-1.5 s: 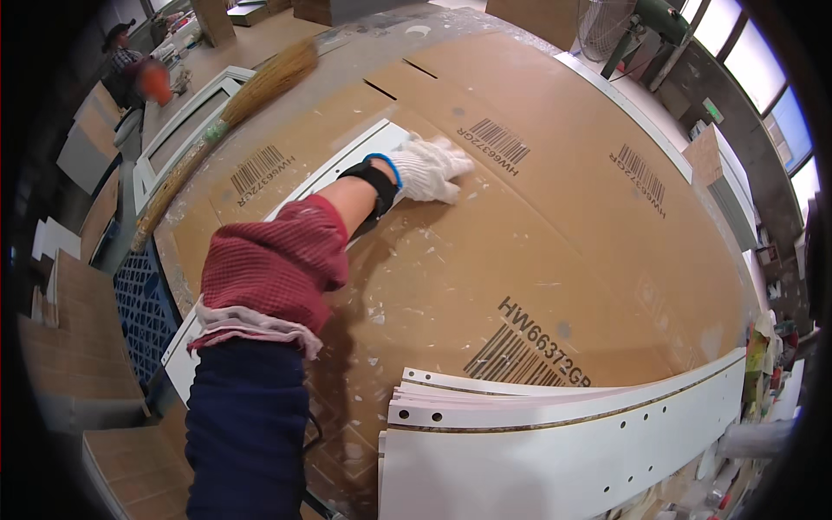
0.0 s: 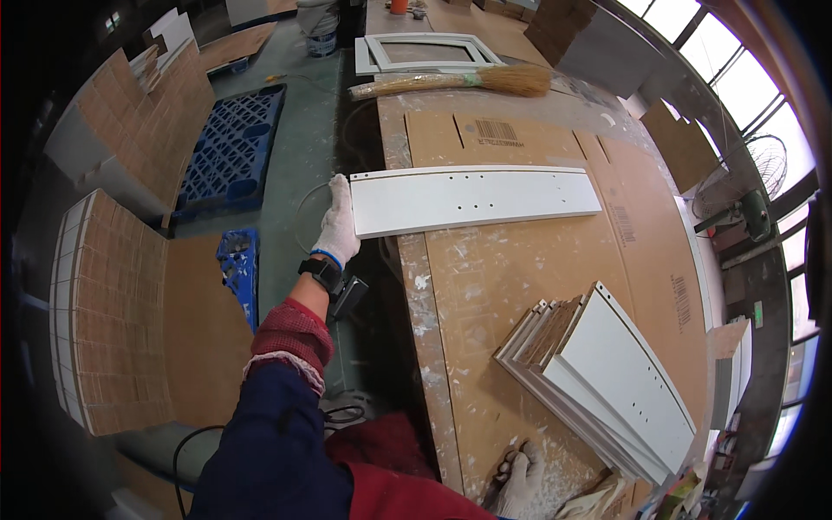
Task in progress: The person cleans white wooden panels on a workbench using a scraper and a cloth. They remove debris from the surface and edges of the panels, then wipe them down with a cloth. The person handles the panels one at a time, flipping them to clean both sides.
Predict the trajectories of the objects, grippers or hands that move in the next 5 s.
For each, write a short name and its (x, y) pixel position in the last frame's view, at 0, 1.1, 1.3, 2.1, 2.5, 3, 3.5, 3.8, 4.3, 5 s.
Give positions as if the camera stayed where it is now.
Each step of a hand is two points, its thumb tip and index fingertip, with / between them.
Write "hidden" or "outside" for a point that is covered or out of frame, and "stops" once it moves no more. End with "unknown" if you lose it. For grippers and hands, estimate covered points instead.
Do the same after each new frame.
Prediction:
white wooden panel with drilled holes: (474, 196) (503, 206) stops
white wooden panel with drilled holes: (630, 383) (632, 386) (630, 382) (536, 451) (445, 469) (418, 440) (457, 457) (423, 455) (406, 450) (429, 468)
large cream cloth: (591, 502) (591, 502) (591, 502) (591, 502) (591, 502) (575, 504) (456, 454) (558, 518) (442, 458) (309, 383)
left hand: (332, 180)/(365, 187) (576, 327)/(559, 284) (579, 330)/(568, 301) (377, 346)/(400, 302) (299, 377)/(303, 340) (306, 361)/(309, 357) (305, 378)/(309, 374) (309, 381)/(313, 378) (318, 395)/(326, 392) (277, 387)/(327, 379)
right hand: (521, 456)/(527, 445) (679, 474)/(675, 470) (682, 461)/(681, 457) outside/(603, 518) outside (578, 491)/(600, 485) (439, 483)/(455, 464) (548, 511)/(569, 506) (431, 476)/(444, 464) (317, 428)/(318, 411)

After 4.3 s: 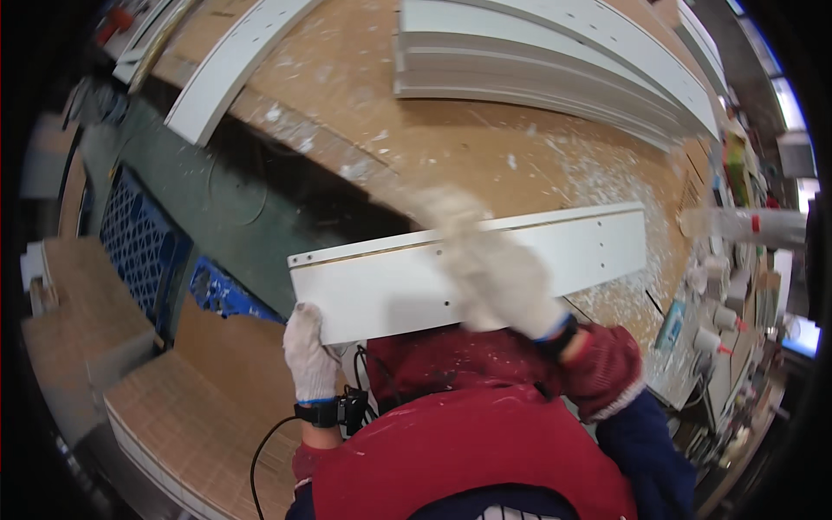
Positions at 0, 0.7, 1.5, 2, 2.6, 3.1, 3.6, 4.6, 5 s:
white wooden panel with drilled holes: (435, 276) (448, 272) (459, 270) (472, 263) (456, 271) (452, 280) (462, 234) (443, 251) (448, 249)
large cream cloth: (462, 247) (285, 297) (610, 205) (660, 221) (650, 228) (639, 222) (669, 217) (508, 173) (598, 182)
left hand: (303, 305)/(314, 295) (254, 336)/(296, 283) (331, 318)/(320, 302) (298, 311)/(303, 303) (275, 343)/(254, 307) (286, 350)/(273, 323) (259, 347)/(249, 327) (289, 333)/(299, 319) (292, 339)/(297, 327)
right hand: (475, 277)/(474, 253) (325, 335)/(308, 318) (597, 243)/(610, 212) (666, 210)/(675, 204) (660, 224)/(661, 214) (643, 221)/(643, 212) (682, 217)/(677, 205) (530, 233)/(524, 200) (588, 176)/(598, 148)

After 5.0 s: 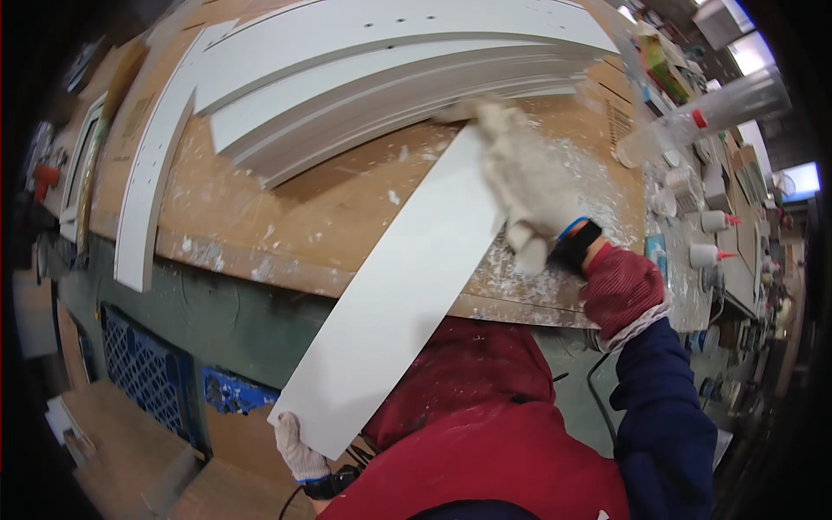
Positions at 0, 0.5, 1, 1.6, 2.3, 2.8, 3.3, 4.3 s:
white wooden panel with drilled holes: (397, 289) (413, 287) (397, 309) (398, 278) (414, 255) (410, 292) (438, 274) (438, 265)
large cream cloth: (507, 169) (293, 389) (442, 206) (392, 313) (323, 360) (526, 184) (559, 123) (564, 131)
left hand: (286, 418)/(289, 405) (253, 416)/(283, 373) (258, 414)/(297, 362) (256, 397)/(294, 353) (271, 377)/(302, 352) (312, 390)/(307, 365) (310, 368)/(321, 352) (298, 388)/(282, 371)
right hand: (491, 170)/(492, 135) (352, 418)/(322, 399) (434, 243)/(420, 200) (440, 338)/(400, 321) (351, 394)/(344, 391) (505, 184)/(516, 176) (607, 112)/(614, 99) (573, 195)/(586, 154)

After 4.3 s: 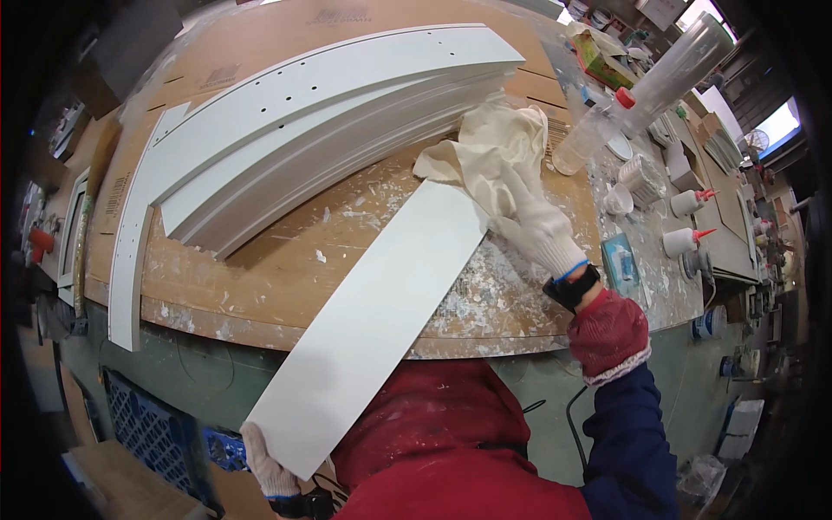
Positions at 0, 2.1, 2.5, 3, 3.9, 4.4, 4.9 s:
white wooden panel with drilled holes: (377, 312) (354, 269) stops
large cream cloth: (484, 153) (533, 139) (533, 139) (533, 139) hidden hidden hidden
right hand: (503, 216)/(508, 170) (516, 304)/(511, 296) (518, 294)/(510, 288) (426, 418)/(413, 413) (354, 421)/(350, 412) (361, 434)/(357, 424) (290, 434)/(297, 431)

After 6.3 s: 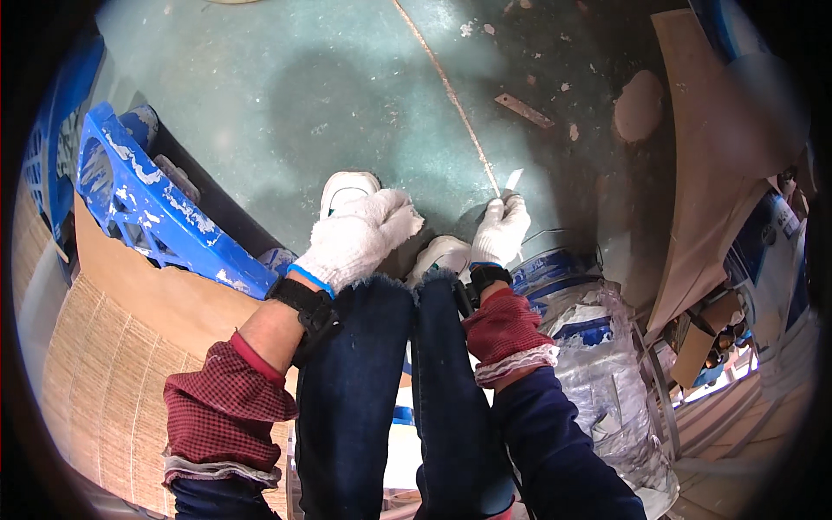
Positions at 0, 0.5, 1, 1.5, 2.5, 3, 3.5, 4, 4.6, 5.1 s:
metal scraper blade: (512, 181) (500, 187) (358, 165) (326, 170) hidden hidden hidden hidden hidden hidden
metal scraper blade: (524, 110) (524, 110) (524, 110) (518, 112) hidden hidden hidden outside hidden hidden
small white rag: (408, 221) (390, 220) (386, 189) (367, 198) hidden hidden hidden hidden hidden hidden
left hand: (410, 223)/(401, 208) (400, 216)/(395, 215) (390, 181)/(395, 183) (357, 176)/(368, 181) unknown
right hand: (501, 202)/(505, 197) (484, 199)/(487, 203) (515, 137)/(531, 115) (518, 135)/(527, 129) unknown

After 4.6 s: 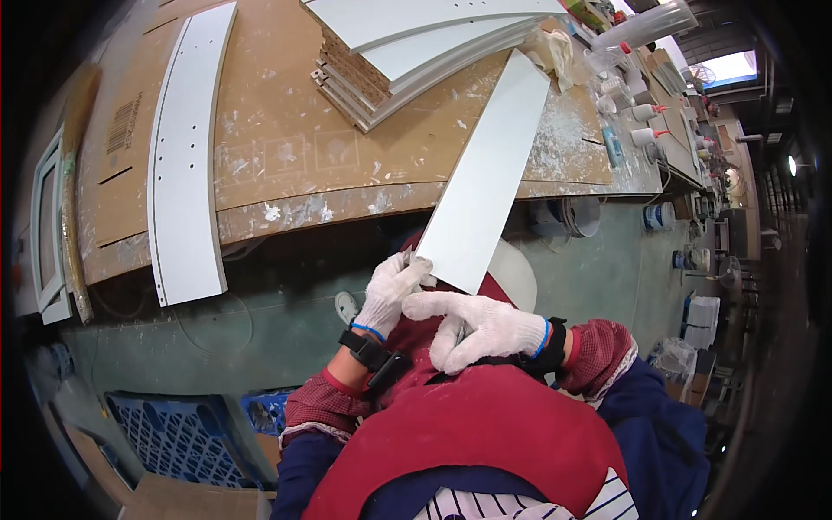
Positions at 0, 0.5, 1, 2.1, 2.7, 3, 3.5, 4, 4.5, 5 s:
white wooden panel with drilled holes: (491, 169) (485, 171) (486, 165) (480, 173) (478, 179) stops
metal scraper blade: (407, 257) hidden hidden (407, 274) (409, 274) (411, 272) stops
metal scraper blade: hidden hidden hidden (464, 220) (461, 240) (467, 227) hidden hidden hidden hidden
small white rag: (420, 270) (397, 276) (484, 304) (425, 278) (428, 278) stops
left hand: (427, 263)/(429, 268) (405, 265)/(400, 258) (478, 287)/(468, 289) (422, 263)/(431, 281) (426, 264)/(435, 279) (427, 264)/(436, 279) (428, 263)/(440, 279) (430, 263)/(439, 276) stops
right hand: (450, 367)/(408, 308) (439, 305)/(411, 282) (482, 273)/(445, 248) (480, 226)/(469, 212) (477, 248)/(466, 238) (479, 241)/(468, 224) (469, 266)/(455, 253) (481, 239)/(472, 221) (482, 233)/(473, 216) (474, 246)/(462, 233)

